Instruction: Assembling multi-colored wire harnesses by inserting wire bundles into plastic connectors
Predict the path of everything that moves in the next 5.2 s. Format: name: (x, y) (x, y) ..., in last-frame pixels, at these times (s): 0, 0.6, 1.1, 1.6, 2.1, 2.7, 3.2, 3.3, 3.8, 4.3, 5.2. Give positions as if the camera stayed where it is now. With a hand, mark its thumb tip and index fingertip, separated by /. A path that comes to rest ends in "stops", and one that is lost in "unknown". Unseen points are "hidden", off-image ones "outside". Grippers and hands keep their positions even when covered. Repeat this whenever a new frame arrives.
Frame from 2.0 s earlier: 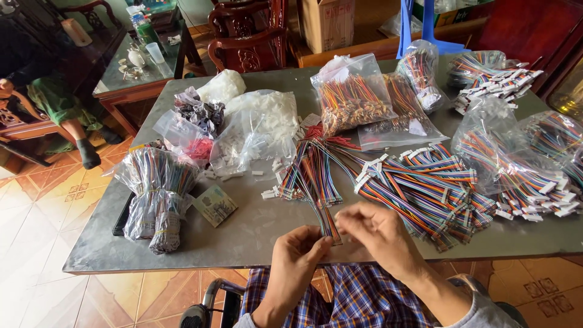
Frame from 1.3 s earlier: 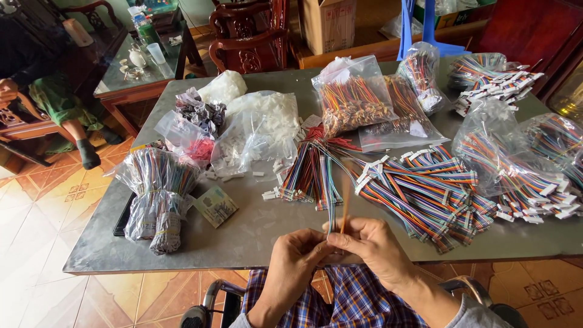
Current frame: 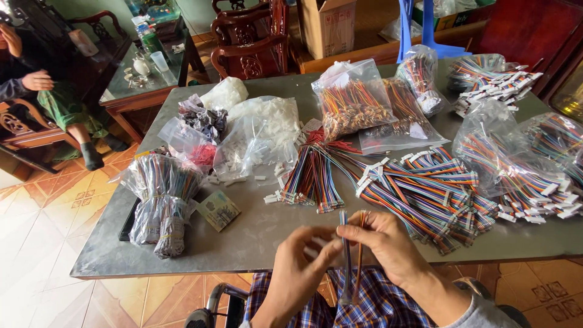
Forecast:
multi-colored ribbon wire bundle: (351, 258) (351, 274) (352, 245) (367, 247) (368, 247) (364, 240) (357, 239) (357, 240) (360, 241) (363, 244) (367, 246)
small white plastic connector: hidden hidden hidden hidden hidden (301, 244) (317, 221) (320, 221) (324, 224) (325, 228) (326, 230)
left hand: (343, 243)/(341, 236) (337, 231)/(334, 236) (326, 222)/(323, 233) (276, 213)/(271, 206) (276, 204)/(270, 203) (321, 234)/(326, 231) (315, 222)/(321, 207) (317, 223)/(321, 212) (321, 225)/(327, 215) (321, 228)/(327, 217) (324, 234)/(328, 223)
right hand: (339, 231)/(342, 234) (333, 243)/(326, 242) (332, 230)/(339, 242) (344, 221)/(343, 229) (343, 221)/(344, 231) (338, 228)/(339, 239) (337, 231)/(331, 233) (336, 233)/(331, 235) (337, 233)/(335, 240) (337, 235)/(350, 247) (334, 236)/(338, 248)

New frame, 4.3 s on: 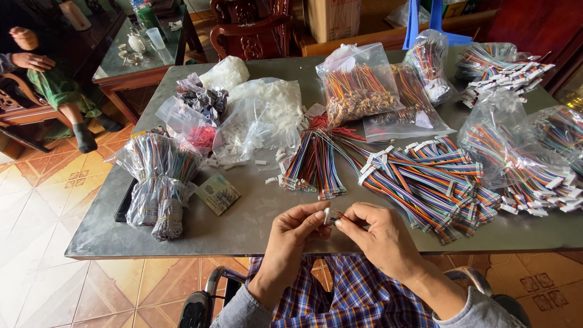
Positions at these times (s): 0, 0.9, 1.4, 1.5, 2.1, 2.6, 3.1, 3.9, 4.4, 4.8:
multi-colored ribbon wire bundle: (364, 232) (368, 234) (367, 232) (367, 231) (365, 233) (366, 232) (361, 236) (334, 193) (354, 214) (359, 243)
small white plastic connector: (327, 215) (327, 217) (329, 217) (329, 216) (328, 217) (326, 214) (328, 210) (322, 152) (351, 170) (332, 200)
left hand: (323, 215)/(328, 204) (325, 221)/(330, 210) (326, 221)/(330, 209) (325, 220)/(329, 208) (324, 220)/(329, 212) (324, 220)/(327, 207) (326, 214)/(329, 224) (345, 236)/(343, 246) (358, 256)/(352, 267) (349, 232)/(333, 222)
right hand: (339, 222)/(351, 235) (336, 223)/(339, 236) (336, 220)/(341, 235) (336, 223)/(347, 235) (338, 220)/(337, 230) (335, 222)/(340, 227) (333, 221)/(337, 235) (337, 230)/(335, 229) (356, 204)/(356, 203) (350, 214)/(354, 217)

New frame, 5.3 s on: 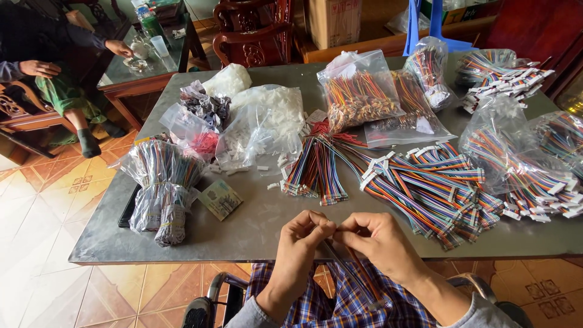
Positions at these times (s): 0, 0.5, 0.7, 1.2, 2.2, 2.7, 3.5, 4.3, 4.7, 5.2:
multi-colored ribbon wire bundle: (355, 269) (374, 260) (372, 265) (376, 267) (363, 251) (400, 197) hidden hidden hidden hidden
small white plastic connector: (326, 231) (328, 227) (328, 224) (332, 226) (331, 224) (376, 161) hidden hidden hidden hidden
multi-colored ribbon wire bundle: hidden hidden hidden hidden hidden hidden (338, 156) (327, 191) (326, 201) (329, 211)
left hand: (334, 223)/(329, 229) (328, 227)/(333, 223) (323, 222)/(331, 217) (326, 224)/(333, 220) (333, 229)/(332, 220) (315, 210)/(314, 202) (318, 212)/(319, 206) (329, 220)/(336, 220) (338, 239)/(338, 250) (339, 242)/(339, 252)
right hand: (335, 235)/(337, 244) (344, 225)/(347, 235) (344, 228)/(343, 234) (342, 229)/(346, 237) (337, 227)/(344, 239) (366, 167)/(373, 155) (356, 170)/(354, 158) (343, 225)/(341, 208) (336, 236)/(330, 231) (345, 237)/(343, 240)

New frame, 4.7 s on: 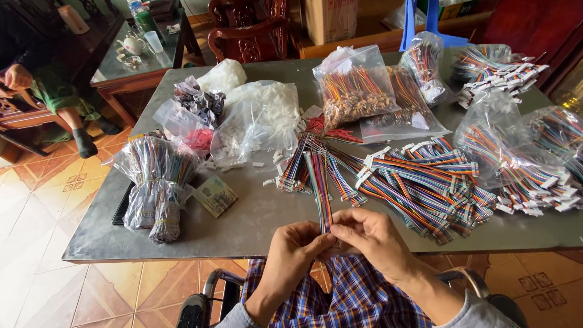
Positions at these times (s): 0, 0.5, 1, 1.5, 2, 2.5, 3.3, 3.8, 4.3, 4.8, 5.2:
multi-colored ribbon wire bundle: (322, 196) (324, 207) (344, 211) (354, 224) (354, 251) (364, 270) (368, 235) (368, 231) (360, 228) stops
small white plastic connector: hidden hidden hidden hidden hidden hidden hidden (310, 212) (319, 210) (322, 213) (325, 215)
left hand: (334, 234)/(333, 245) (335, 236)/(335, 247) (339, 242)/(335, 255) (347, 258)/(342, 264) (347, 226)/(343, 219) (346, 223)/(340, 229) (270, 183)/(268, 181) (315, 216)/(315, 206) (314, 208)/(320, 200) (320, 210)/(325, 201) (322, 213)/(328, 203)
right hand: (332, 231)/(326, 226) (341, 232)/(339, 235) (329, 239)/(325, 237) (346, 217)/(348, 211) (339, 230)/(346, 231) (336, 238)/(336, 244) (346, 213)/(344, 220) (344, 215)/(350, 227) (338, 221)/(333, 222) (336, 222)/(332, 226) (335, 222)/(336, 232)

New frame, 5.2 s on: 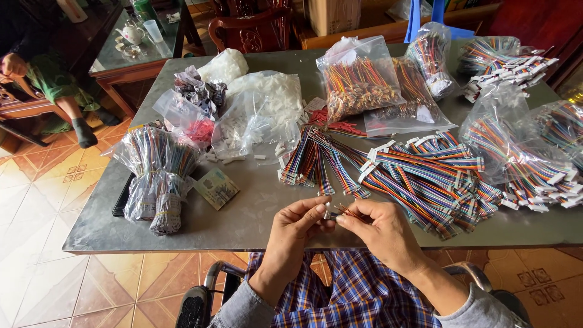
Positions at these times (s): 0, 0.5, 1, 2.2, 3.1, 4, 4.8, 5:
multi-colored ribbon wire bundle: (366, 227) (370, 228) (370, 230) (367, 228) (362, 234) (333, 196) (363, 236) (356, 260)
small white plastic connector: (327, 210) (330, 211) (331, 213) (330, 211) (330, 207) (321, 152) (340, 191) (321, 222)
left hand: (324, 208)/(330, 198) (326, 213)/(333, 200) (329, 218)/(332, 205) (326, 215)/(330, 203) (328, 210)/(332, 220) (349, 235)/(349, 247) (360, 239)/(343, 230) (342, 218)/(336, 211)
right hand: (338, 218)/(339, 228) (343, 219)/(353, 234) (343, 219)/(349, 229) (338, 220)/(341, 229) (333, 217)/(330, 228) (336, 231)/(337, 234) (359, 205)/(357, 208) (338, 225)/(342, 233)

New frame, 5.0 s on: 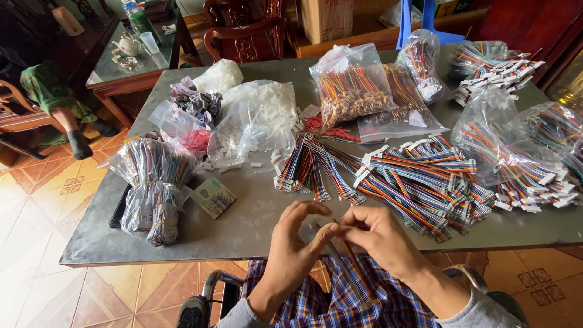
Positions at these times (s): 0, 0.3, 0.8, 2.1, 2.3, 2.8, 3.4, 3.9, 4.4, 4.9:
multi-colored ribbon wire bundle: (351, 264) (358, 259) (368, 258) (373, 265) (368, 260) (366, 251) (365, 248) (369, 231) (417, 184) hidden
small white plastic connector: (315, 228) (322, 229) (316, 239) (330, 223) (327, 221) (325, 219) (325, 219) (333, 210) (385, 140) hidden
left hand: (336, 224)/(330, 216) (327, 218)/(328, 229) (326, 226)/(319, 231) (331, 230)/(331, 219) (328, 227)/(328, 218) (326, 224)/(326, 214) (325, 224)/(326, 216) (329, 222)/(330, 211) stops
right hand: (333, 230)/(336, 238) (332, 228)/(336, 238) (345, 217)/(345, 227) (343, 226)/(348, 237) (337, 227)/(337, 235) (335, 226)/(337, 233) (333, 224)/(333, 234) (340, 213)/(338, 223) (391, 181)/(386, 156) (336, 192)/(351, 175)

